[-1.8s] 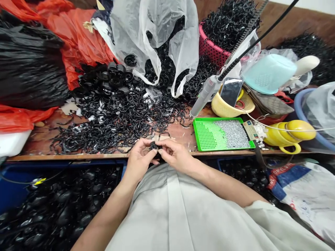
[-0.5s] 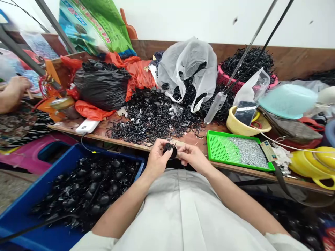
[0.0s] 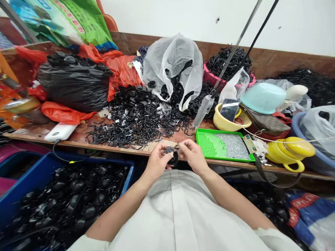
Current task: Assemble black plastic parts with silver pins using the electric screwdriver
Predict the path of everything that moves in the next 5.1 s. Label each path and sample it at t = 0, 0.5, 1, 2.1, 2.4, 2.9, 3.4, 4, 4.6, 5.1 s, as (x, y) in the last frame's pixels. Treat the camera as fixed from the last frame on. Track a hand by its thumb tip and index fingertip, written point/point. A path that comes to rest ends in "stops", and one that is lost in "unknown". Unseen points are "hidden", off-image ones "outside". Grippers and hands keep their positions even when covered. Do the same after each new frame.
round black plastic assembly: (172, 155) (163, 157) (166, 164) (164, 149) (166, 148) (171, 137) (160, 148) (159, 144) (161, 151) (156, 154)
left hand: (174, 153)/(170, 148) (165, 155)/(163, 150) (169, 162)/(164, 158) (166, 142)/(165, 142) (167, 140)/(165, 142) (170, 132)/(171, 133) (155, 142)/(156, 143) (157, 138)/(155, 140) (157, 143)/(158, 145) (153, 144)/(153, 146)
right hand: (180, 144)/(181, 148) (164, 145)/(168, 149) (165, 152)/(170, 155) (177, 138)/(179, 136) (184, 135)/(179, 133) (181, 130)/(180, 131) (168, 143)/(166, 142) (169, 134)/(168, 135) (162, 149)/(162, 150) (176, 122)/(171, 121)

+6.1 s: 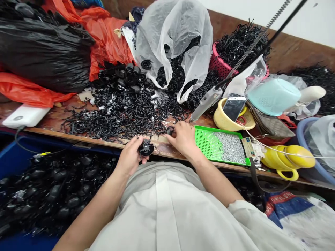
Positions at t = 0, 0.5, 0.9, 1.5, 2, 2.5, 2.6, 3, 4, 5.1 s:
round black plastic assembly: (146, 148) (152, 152) (151, 152) (153, 159) (156, 149) (158, 143) (157, 141) (176, 144) (195, 144) (193, 144)
grey electric screwdriver: (207, 103) (207, 103) (207, 103) (207, 103) (207, 103) (207, 103) (207, 103) (214, 105) (269, 126) (278, 127)
small black plastic cap: (170, 130) (153, 149) (152, 149) hidden hidden hidden hidden hidden hidden hidden
left hand: (144, 137)/(148, 139) (149, 142)/(156, 142) (156, 156)/(152, 137) (156, 158)/(158, 150) (160, 155)/(159, 144) (160, 138)/(159, 136) (158, 140)/(157, 138) (179, 143)/(175, 141) (199, 141)/(192, 139) (197, 143)/(190, 140)
right hand: (165, 135)/(171, 126) (152, 161)/(149, 142) (160, 149)/(157, 142) (155, 152)/(155, 149) (158, 148)/(161, 152) (165, 139)/(163, 126) (177, 128)/(175, 119) (196, 116)/(199, 105) (228, 130)/(228, 127) (231, 129)/(230, 125)

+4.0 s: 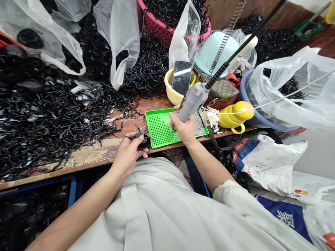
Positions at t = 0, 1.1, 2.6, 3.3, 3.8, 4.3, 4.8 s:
round black plastic assembly: (143, 142) (141, 143) (139, 145) stops
grey electric screwdriver: (191, 104) (192, 105) (150, 100) (143, 101) (146, 98) (141, 100) (140, 102)
left hand: (146, 137)/(140, 137) (144, 140)/(138, 139) (143, 142)/(138, 139) (144, 143)/(139, 138) (143, 141)/(137, 138) (144, 142)/(138, 138) (146, 148)/(138, 138)
right hand: (171, 114)/(173, 110) (170, 114)/(171, 108) (136, 116)/(139, 110) (133, 116)/(139, 108) (135, 115)/(141, 106) (132, 115)/(139, 108) (130, 119)/(137, 107)

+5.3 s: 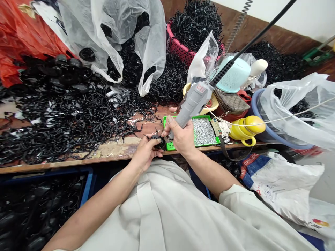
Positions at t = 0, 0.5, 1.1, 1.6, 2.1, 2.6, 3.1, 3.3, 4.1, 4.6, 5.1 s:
round black plastic assembly: (159, 143) (158, 144) (156, 143) (155, 143) (152, 138) (164, 134) (162, 137) (162, 138) (159, 140) (163, 141) (163, 141)
grey electric screwdriver: (191, 107) (194, 109) (193, 108) (196, 109) (207, 106) (221, 106) (204, 109) (221, 107) (190, 109) (205, 106) (217, 105)
left hand: (161, 142)/(158, 136) (162, 140)/(159, 135) (157, 141)/(157, 139) (156, 141)/(156, 139) (155, 134)/(150, 133) (167, 132)/(161, 130) (167, 134)/(160, 132) (165, 134)/(159, 134) (165, 137)/(159, 136) (163, 131)/(160, 134) (163, 130)/(160, 135)
right hand: (168, 119)/(170, 111) (168, 120)/(168, 118) (170, 114)/(166, 114) (173, 115)/(169, 113) (181, 114)/(181, 108) (201, 112)/(201, 109) (188, 116)/(191, 109) (194, 114)/(195, 108) (167, 121)/(169, 119) (188, 112)/(190, 109) (192, 110)/(191, 106)

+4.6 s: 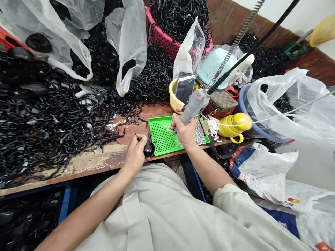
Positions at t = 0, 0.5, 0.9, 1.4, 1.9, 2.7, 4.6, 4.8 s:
grey electric screwdriver: (193, 108) (205, 108) (177, 106) (186, 101) (192, 106) (185, 113) (122, 119) (126, 117)
left hand: (148, 137)/(145, 141) (148, 137)/(145, 142) (147, 139)/(146, 143) (148, 140)/(146, 141) (151, 141)/(145, 140) (158, 152)/(147, 144) (13, 213)/outside (61, 181)/(64, 179)
right hand: (175, 115)/(177, 111) (177, 115)/(177, 109) (155, 115)/(157, 110) (165, 113)/(164, 106) (173, 114)/(176, 112) (164, 116)/(165, 107) (129, 125)/(139, 114) (136, 128)/(145, 115)

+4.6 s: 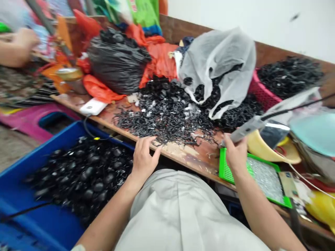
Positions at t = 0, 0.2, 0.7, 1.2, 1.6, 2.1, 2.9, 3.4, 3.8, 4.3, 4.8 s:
grey electric screwdriver: (244, 130) (247, 131) (260, 121) stops
curved black plastic strip: hidden hidden hidden (189, 142) (202, 138) (203, 138) (204, 138) hidden hidden hidden hidden
left hand: (159, 148)/(157, 140) (173, 146)/(174, 145) (177, 142)/(176, 143) (185, 138)/(185, 137) (198, 141)/(198, 140) (216, 151)/(216, 150) (201, 137)/(198, 137) (177, 121)/(175, 121) (185, 125)/(185, 125) (182, 117)/(180, 118) (189, 124)/(192, 116)
right hand: (226, 136)/(233, 131) (230, 140)/(237, 134) (232, 151)/(230, 147) (198, 147)/(194, 144) (234, 144)/(231, 139) (246, 153)/(242, 149) (213, 147)/(209, 148) (202, 153)/(199, 151) (205, 154)/(202, 149) (200, 156)/(197, 154) (203, 155)/(199, 153)

